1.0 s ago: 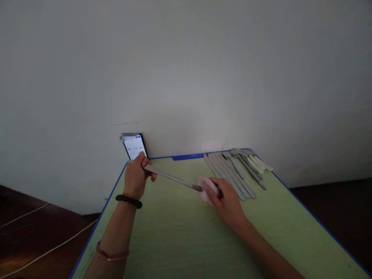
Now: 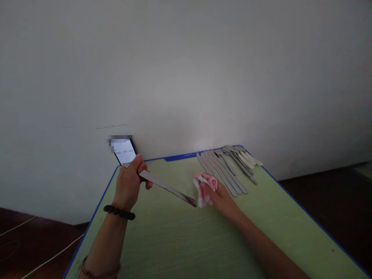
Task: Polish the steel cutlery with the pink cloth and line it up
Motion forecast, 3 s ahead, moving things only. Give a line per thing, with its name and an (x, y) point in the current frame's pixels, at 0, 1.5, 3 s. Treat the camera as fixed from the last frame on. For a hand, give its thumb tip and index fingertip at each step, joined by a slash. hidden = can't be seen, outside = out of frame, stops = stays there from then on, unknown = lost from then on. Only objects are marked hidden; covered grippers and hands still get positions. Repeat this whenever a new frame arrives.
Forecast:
steel table knife: (164, 187) (168, 192) (171, 180)
pink and white cloth: hidden (193, 207) (199, 198)
left hand: (144, 154)/(139, 172) (153, 157)/(146, 174) (154, 155)/(159, 166)

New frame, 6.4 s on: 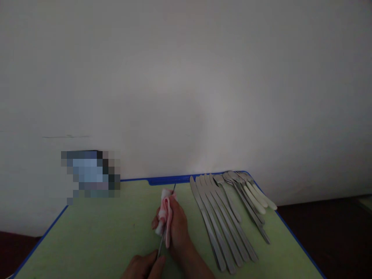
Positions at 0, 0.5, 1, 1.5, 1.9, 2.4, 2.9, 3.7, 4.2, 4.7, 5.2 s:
steel table knife: (164, 231) (158, 255) (162, 255) (158, 259) (161, 257) (158, 259) (158, 264) (156, 257) (159, 245) (163, 248) (153, 240)
pink and white cloth: (166, 213) (162, 228) (162, 234) (158, 236) (158, 238) (151, 241) (153, 243) (148, 241) (160, 232) (170, 221) (149, 235)
right hand: (170, 194)/(161, 211) (169, 193)/(163, 211) (169, 196)/(166, 212) (166, 196)/(162, 212) (168, 196)/(164, 212) (157, 201)/(156, 215) (163, 203)/(163, 217) (158, 202)/(157, 216) (173, 190)/(166, 203) (183, 186)/(175, 194) (162, 199)/(161, 217)

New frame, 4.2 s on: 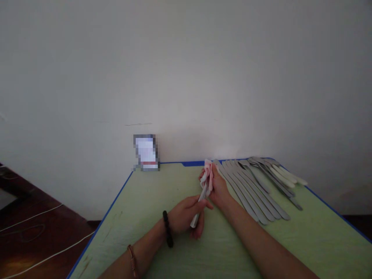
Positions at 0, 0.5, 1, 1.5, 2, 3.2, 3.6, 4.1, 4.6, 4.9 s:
steel table knife: (204, 195) (207, 197) (199, 192) (199, 208) (159, 195) (217, 194) (219, 192) (229, 192) stops
pink and white cloth: (207, 177) (212, 174) (201, 177) (210, 175) (182, 190) stops
left hand: (209, 199)/(209, 209) (214, 211)/(207, 227) (208, 198)/(204, 210) (203, 222)/(198, 238) (167, 204)/(164, 220) (221, 199)/(210, 210) (228, 197)/(220, 180) (241, 192)/(232, 175) (245, 194)/(232, 173) (245, 195)/(234, 176)
right hand: (209, 161)/(204, 170) (216, 159)/(210, 166) (203, 164)/(202, 181) (211, 162)/(205, 174) (193, 180)/(193, 187) (249, 196)/(242, 188) (249, 200)/(241, 185) (251, 196)/(244, 184) (261, 198)/(251, 185) (254, 198)/(248, 183)

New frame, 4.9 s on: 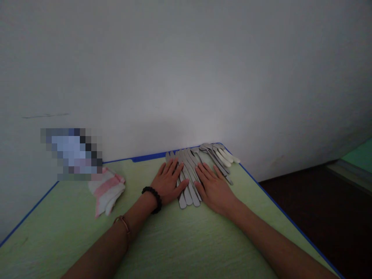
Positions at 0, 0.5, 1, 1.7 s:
left hand: (189, 180)/(184, 164) (198, 201)/(188, 172) (195, 201)/(190, 174) (199, 202)/(192, 176)
right hand: (195, 182)/(194, 168) (194, 184)/(191, 171) (194, 183)/(191, 171) (197, 191)/(190, 175)

